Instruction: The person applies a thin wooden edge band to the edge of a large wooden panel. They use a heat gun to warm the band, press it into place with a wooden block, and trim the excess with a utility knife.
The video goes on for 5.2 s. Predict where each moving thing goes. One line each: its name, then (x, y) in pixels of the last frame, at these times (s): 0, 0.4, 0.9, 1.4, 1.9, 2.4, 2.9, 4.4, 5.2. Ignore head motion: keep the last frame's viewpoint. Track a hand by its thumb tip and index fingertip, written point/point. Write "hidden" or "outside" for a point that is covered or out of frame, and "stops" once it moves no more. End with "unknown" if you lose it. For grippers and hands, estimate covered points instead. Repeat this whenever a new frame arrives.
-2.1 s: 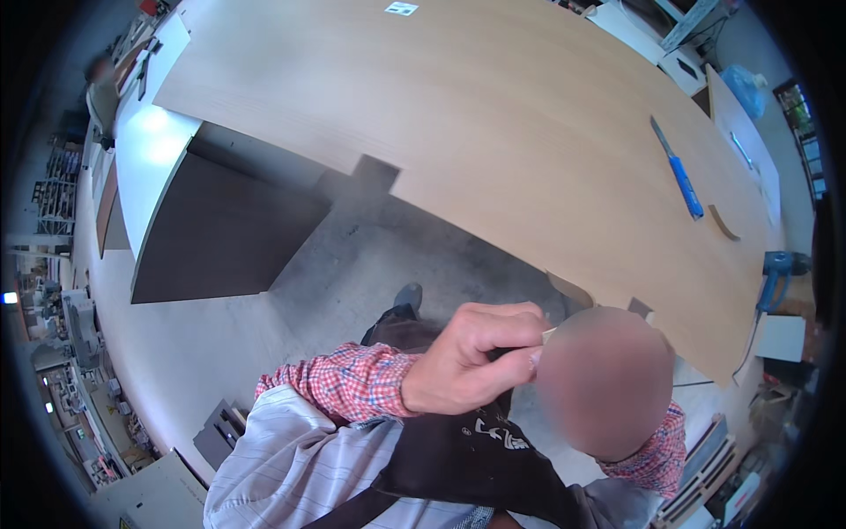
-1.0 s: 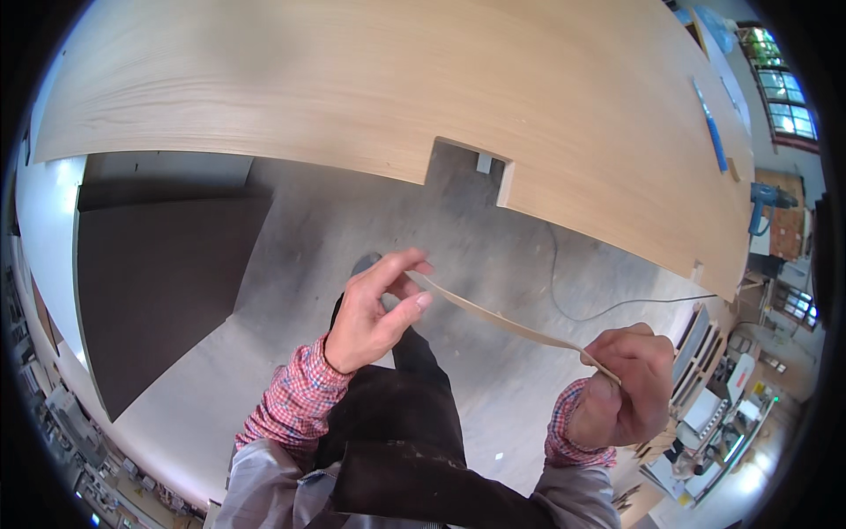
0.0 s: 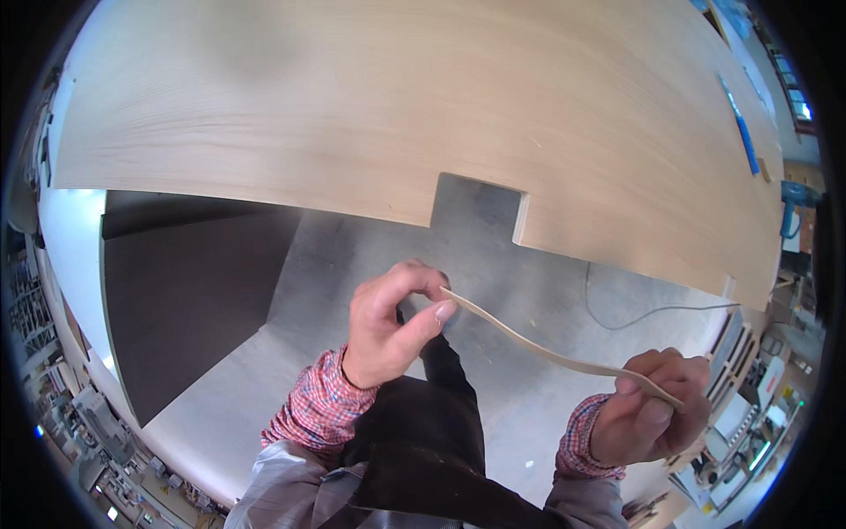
thin wooden edge band strip: (555, 358) (506, 273) (499, 239) (497, 229) (496, 226) (483, 222) (478, 228) (459, 221) (464, 231)
left hand: (445, 308)/(440, 286) (397, 249)/(403, 244) (401, 233)/(399, 227) (406, 233)/(407, 227) (408, 230)/(407, 229) (428, 242)/(354, 240) (430, 192)/(384, 152) (387, 201)/(420, 106) (391, 194)/(423, 98)
right hand: (656, 409)/(653, 391) (590, 364)/(599, 349) (587, 331)/(597, 308) (589, 321)/(602, 292) (589, 317)/(592, 291) (569, 302)/(569, 290) (553, 310)/(547, 308) (523, 301)/(520, 293) (510, 306)/(519, 287)

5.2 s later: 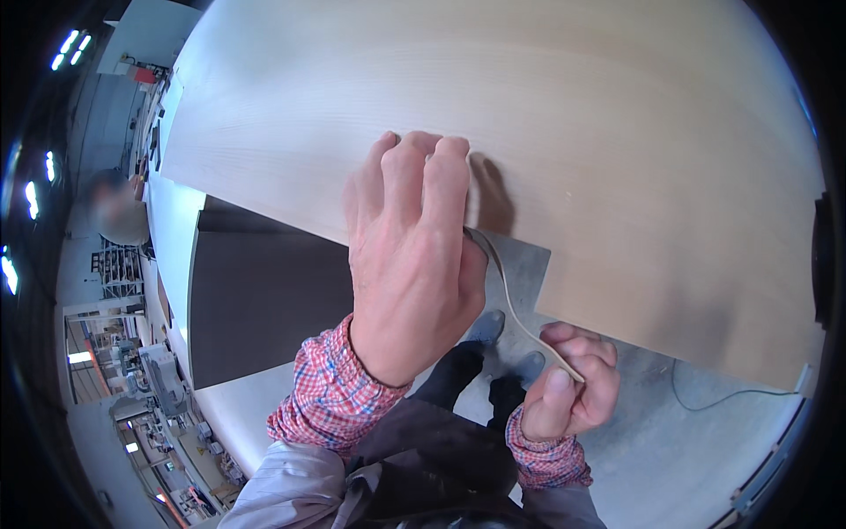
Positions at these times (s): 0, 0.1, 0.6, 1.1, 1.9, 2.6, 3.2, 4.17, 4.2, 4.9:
thin wooden edge band strip: (506, 284) (506, 282) (490, 254) (485, 254) (522, 254) (521, 252) (537, 184) (574, 214) (573, 213) hidden
left hand: (439, 238)/(461, 143) (442, 238)/(462, 144) (441, 261)/(443, 161) (447, 234)/(586, 177) (493, 212)/(623, 198) (508, 211)/(621, 187) (513, 144)/(608, 121) (567, 189)/(647, 167) (565, 189)/(642, 163) (571, 134)/(607, 85)
right hand: (549, 373)/(566, 354) (553, 361)/(566, 351) (548, 347)/(568, 338) (510, 360)/(510, 372) (492, 333)/(510, 345) (475, 293)/(503, 304) (514, 288)/(563, 290) (595, 235)/(638, 209) (595, 235)/(638, 208) (569, 154)/(622, 142)

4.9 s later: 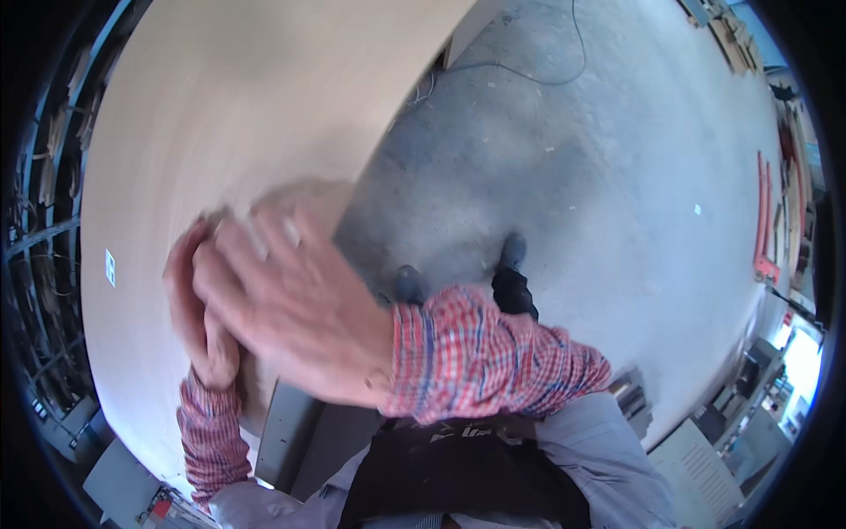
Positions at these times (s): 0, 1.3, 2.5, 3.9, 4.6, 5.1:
small plywood block: hidden (432, 167) (390, 332) (509, 262) (508, 250) (516, 242)
left hand: (222, 306)/(193, 228) (448, 181)/(424, 168) (289, 473)/(280, 410) (298, 460)/(357, 435) (299, 468)/(347, 425) (317, 457)/(349, 410)
right hand: (241, 306)/(230, 248) (519, 220)/(518, 207) (332, 373)/(343, 316) (413, 315)/(422, 267) (424, 324)/(429, 276) (415, 329)/(420, 280)

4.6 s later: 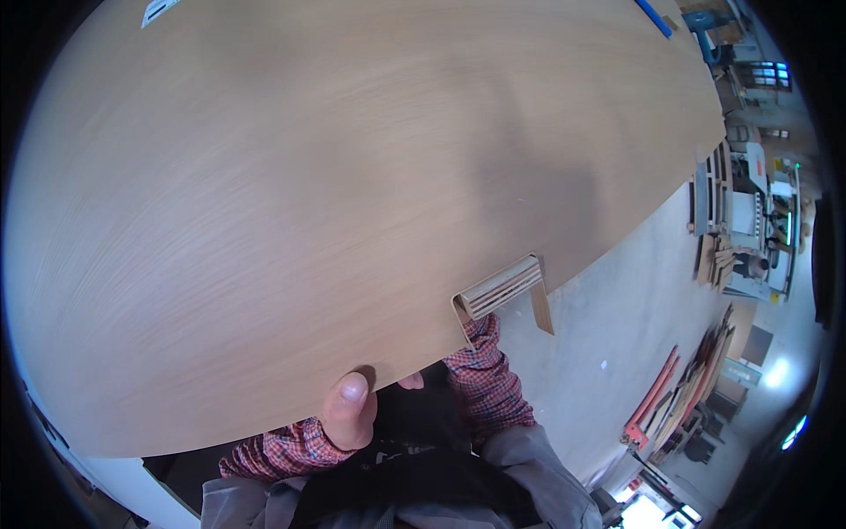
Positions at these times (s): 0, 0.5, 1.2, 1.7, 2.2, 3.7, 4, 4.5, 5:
small plywood block: (501, 288) (513, 285) (497, 341) (506, 345) (517, 350) (510, 349) (515, 345) (512, 349) (503, 345)
left hand: (353, 383)/(406, 351) (363, 377)/(399, 338) (356, 342)/(389, 290) (375, 347)/(440, 314) (392, 369)/(437, 317) (390, 375)/(418, 324) (389, 365)/(425, 318) (380, 369)/(415, 320) (378, 369)/(433, 333)
right hand: (426, 304)/(450, 269) (421, 304)/(446, 267) (496, 368)/(472, 296) (505, 363)/(475, 295) (489, 393)/(488, 312) (480, 377)/(475, 306) (483, 372)/(483, 312) (490, 380)/(486, 312) (484, 379)/(477, 297)

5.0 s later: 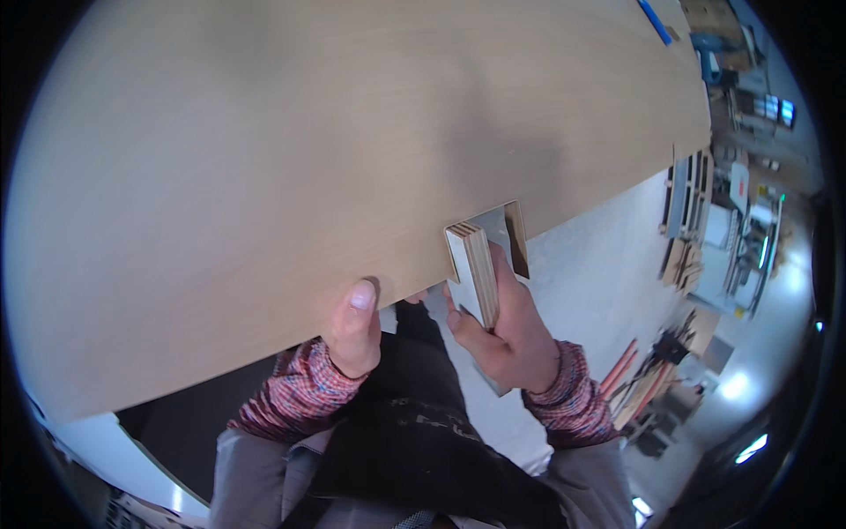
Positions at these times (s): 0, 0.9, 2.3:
small plywood block: (475, 284) (430, 210) (446, 257)
right hand: (454, 316)/(453, 237) (386, 215)/(454, 170) (393, 240)/(416, 214)

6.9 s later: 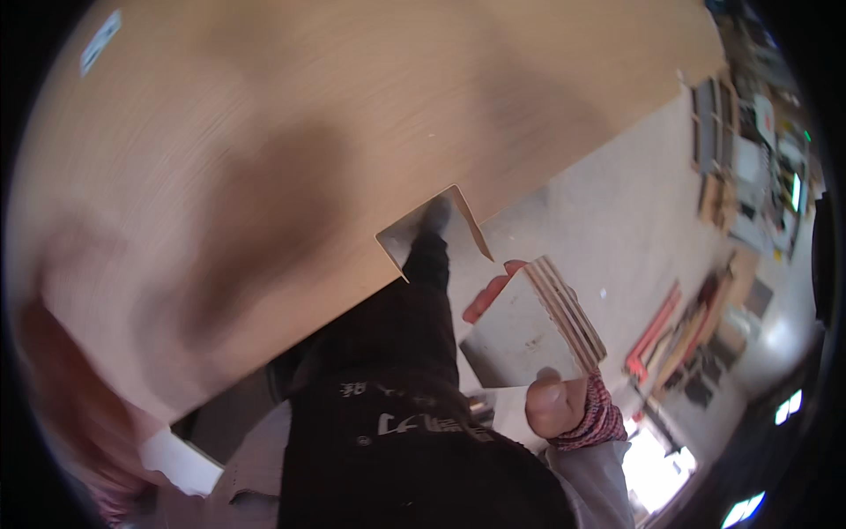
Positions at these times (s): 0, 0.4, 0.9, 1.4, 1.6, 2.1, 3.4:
small plywood block: (533, 327) (459, 317) (471, 264) (436, 292) (440, 298) (448, 304) (432, 282)
left hand: (200, 426)/(116, 306) (516, 338)/(440, 271) (495, 253)/(432, 203) (466, 290)/(412, 233) (466, 297)/(391, 238) (479, 304)/(413, 247) (458, 275)/(394, 220)
right hand: (515, 392)/(504, 279) (532, 344)/(537, 252) (394, 41)/outside (334, 76)/(303, 1) (334, 71)/outside (336, 73)/outside (338, 66)/outside

